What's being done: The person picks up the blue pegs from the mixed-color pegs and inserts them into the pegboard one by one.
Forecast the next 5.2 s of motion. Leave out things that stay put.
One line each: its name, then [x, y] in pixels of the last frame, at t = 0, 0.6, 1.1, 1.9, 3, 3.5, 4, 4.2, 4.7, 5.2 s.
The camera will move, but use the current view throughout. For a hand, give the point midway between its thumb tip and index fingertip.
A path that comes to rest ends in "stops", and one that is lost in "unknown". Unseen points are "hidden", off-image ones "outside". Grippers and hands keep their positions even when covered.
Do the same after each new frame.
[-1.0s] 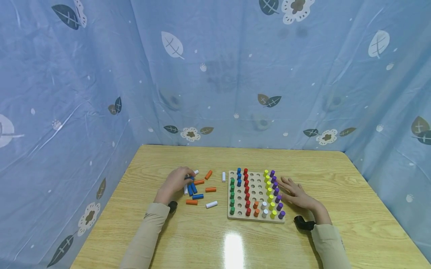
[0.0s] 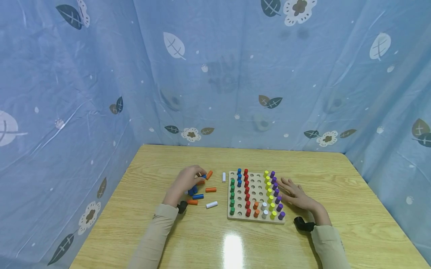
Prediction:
blue peg: [203, 177] [213, 177] [220, 178] [230, 179] [240, 184] [240, 186] [240, 187] stops
left hand: [206, 178] [216, 179] [224, 179] [233, 181] [243, 186] [243, 188] stops

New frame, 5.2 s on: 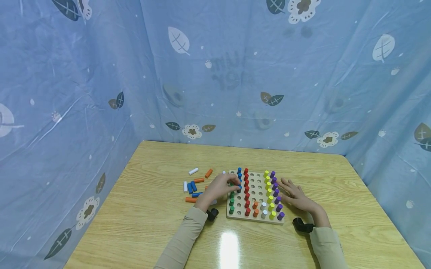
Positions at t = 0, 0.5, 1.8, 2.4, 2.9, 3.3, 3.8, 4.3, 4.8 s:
blue peg: [193, 186] [193, 186] [193, 186] [193, 186] [193, 186] [194, 185] [194, 186] [195, 186] [202, 185]
left hand: [241, 188] [236, 184] [217, 180] [209, 184] [204, 188] [201, 190] [201, 190] [202, 190] [206, 188]

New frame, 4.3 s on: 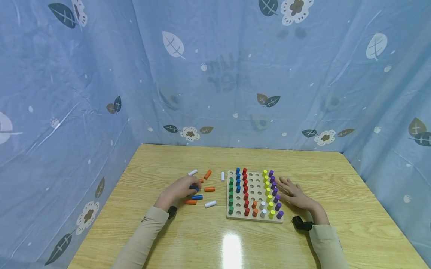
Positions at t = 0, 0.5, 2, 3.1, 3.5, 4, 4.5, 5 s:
blue peg: [194, 188] [201, 187] [221, 185] [236, 187] [239, 189] [239, 191] stops
left hand: [200, 191] [205, 189] [223, 187] [238, 190] [242, 192] [243, 194] stops

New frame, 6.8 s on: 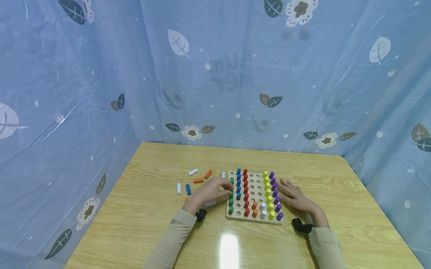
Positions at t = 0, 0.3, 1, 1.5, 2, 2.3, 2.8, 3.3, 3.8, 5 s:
blue peg: hidden hidden hidden hidden [198, 195] [199, 196] [199, 196] [205, 193] [213, 192] [227, 188]
left hand: [234, 193] [229, 191] [216, 191] [209, 195] [205, 198] [204, 199] [204, 198] [208, 197] [215, 195] [228, 191]

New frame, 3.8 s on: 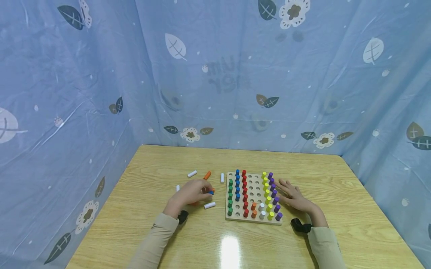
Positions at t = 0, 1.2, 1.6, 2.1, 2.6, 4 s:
blue peg: [211, 193] [225, 189] [231, 188] [238, 190] [240, 193] [240, 199]
left hand: [213, 196] [227, 192] [233, 192] [239, 193] [242, 198] [242, 204]

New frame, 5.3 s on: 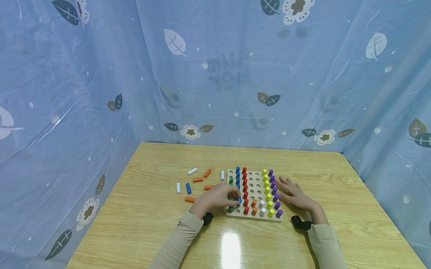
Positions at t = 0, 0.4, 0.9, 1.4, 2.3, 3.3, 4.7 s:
left hand: [241, 204] [241, 204] [240, 203] [233, 200] [214, 195] [195, 192] [196, 193]

